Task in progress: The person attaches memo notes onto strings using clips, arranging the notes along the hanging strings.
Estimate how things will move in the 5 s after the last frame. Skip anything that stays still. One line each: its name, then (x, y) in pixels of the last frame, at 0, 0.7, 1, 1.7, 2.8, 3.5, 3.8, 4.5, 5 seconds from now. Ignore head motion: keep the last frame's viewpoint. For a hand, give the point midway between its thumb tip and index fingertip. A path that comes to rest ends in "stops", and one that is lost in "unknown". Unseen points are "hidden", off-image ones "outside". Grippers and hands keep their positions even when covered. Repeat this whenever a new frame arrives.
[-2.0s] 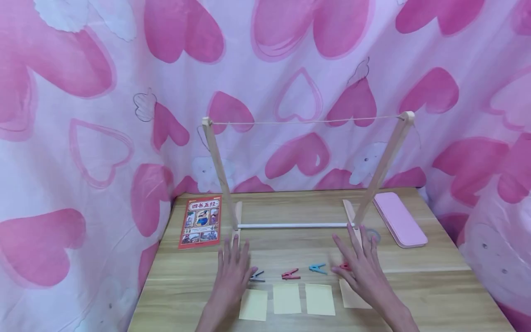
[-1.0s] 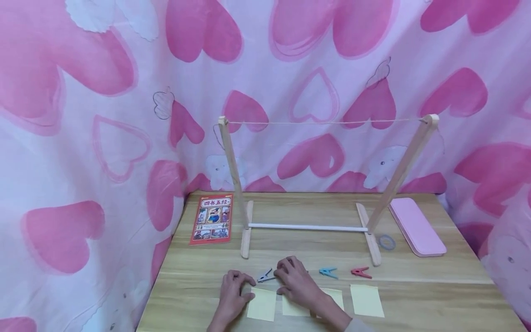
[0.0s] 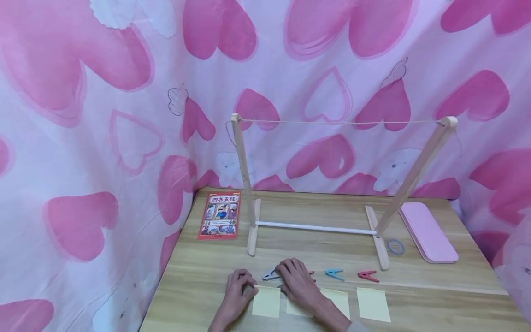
yellow memo note: (267, 302) (257, 291) (254, 284) (261, 268) (273, 170) (278, 143) (277, 139) (277, 138) (279, 143)
gray clothespin: (270, 275) (274, 273) (277, 272) (286, 244) (277, 132) (273, 113) (272, 116) (270, 118) (272, 122)
left hand: (258, 291) (248, 281) (245, 276) (249, 258) (259, 161) (261, 131) stops
right hand: (277, 280) (277, 276) (277, 272) (283, 242) (278, 125) (273, 102) (272, 107) (271, 113) (276, 110)

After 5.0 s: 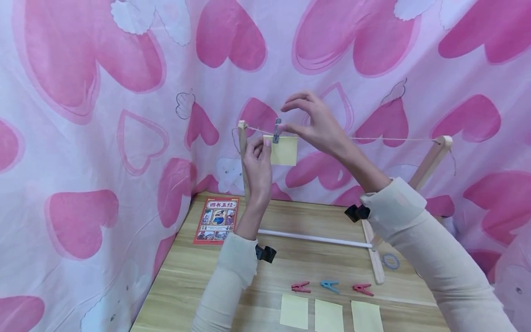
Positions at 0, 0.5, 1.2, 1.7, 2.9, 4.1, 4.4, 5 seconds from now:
yellow memo note: (295, 311) (295, 311) (295, 311) (295, 311) (295, 311) (291, 294) (291, 293) (295, 266)
red clothespin: (300, 288) (300, 288) (300, 288) (300, 288) (300, 288) (315, 269) (316, 266) (325, 252)
left hand: (268, 137) (270, 149) (269, 179) (272, 230) (290, 293) (286, 292) (284, 283) (283, 257)
right hand: (282, 118) (291, 180) (337, 213) (340, 231) (314, 271) (314, 268) (316, 268) (325, 255)

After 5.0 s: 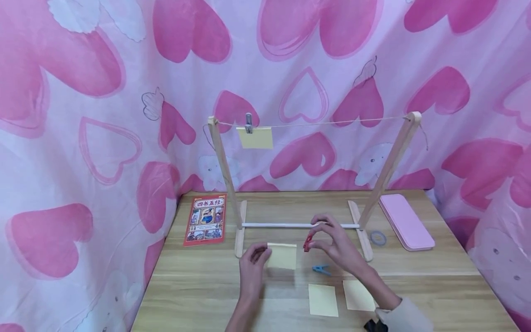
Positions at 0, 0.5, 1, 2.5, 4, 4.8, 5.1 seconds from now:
yellow memo note: (282, 256) (287, 213) (293, 168) (294, 144) stops
red clothespin: (309, 241) (320, 204) (311, 147) (291, 125) stops
left hand: (271, 249) (274, 207) (279, 160) (279, 135) (282, 149) (281, 209) (290, 233)
right hand: (310, 243) (324, 203) (318, 139) (292, 115) (304, 195) (331, 227) (334, 242)

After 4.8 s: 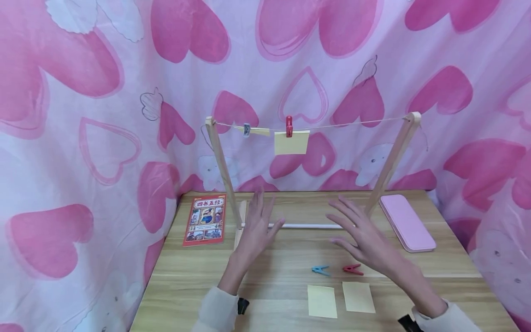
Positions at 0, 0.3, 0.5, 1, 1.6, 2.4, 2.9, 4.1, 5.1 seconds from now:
yellow memo note: (322, 302) (322, 302) (322, 302) (322, 302) (320, 300) (309, 283) (298, 271) (308, 239) (331, 153)
blue clothespin: (320, 270) (320, 270) (320, 270) (320, 270) (320, 270) (322, 271) (322, 271) (343, 224) (338, 120)
left hand: (279, 210) (289, 234) (296, 251) (310, 282) (312, 292) (300, 278) (292, 264) (295, 232) (317, 147)
right hand: (329, 229) (333, 243) (333, 249) (329, 262) (331, 280) (328, 281) (329, 274) (349, 224) (343, 110)

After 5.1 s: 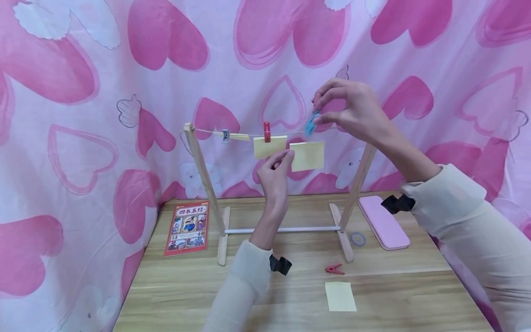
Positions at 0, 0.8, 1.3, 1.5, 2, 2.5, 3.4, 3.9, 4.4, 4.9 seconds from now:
left hand: (294, 150) (292, 142) (292, 142) (293, 143) (298, 148) (296, 158) (255, 229) (280, 254) (328, 284) (336, 295)
right hand: (316, 115) (308, 116) (306, 122) (307, 122) (316, 117) (327, 182) (359, 239) (351, 250) (344, 254) (345, 270)

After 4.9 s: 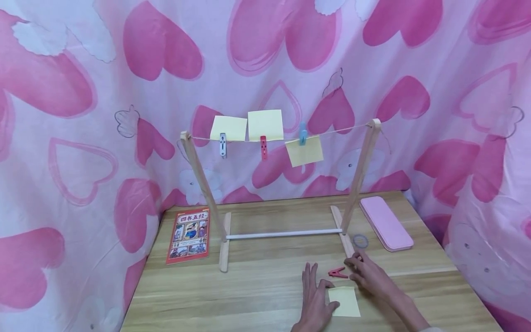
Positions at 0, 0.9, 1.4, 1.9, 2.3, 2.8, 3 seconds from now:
yellow memo note: (344, 302) (315, 278) (305, 270) (311, 251) (328, 213) (342, 162) (343, 156)
red clothespin: (338, 273) (336, 272) (339, 267) (350, 228) (357, 177) (349, 128) (347, 124)
left hand: (339, 299) (306, 268) (293, 254) (299, 241) (312, 204) (325, 154) (328, 147)
right hand: (348, 272) (341, 279) (346, 265) (358, 228) (367, 174) (353, 122) (349, 116)

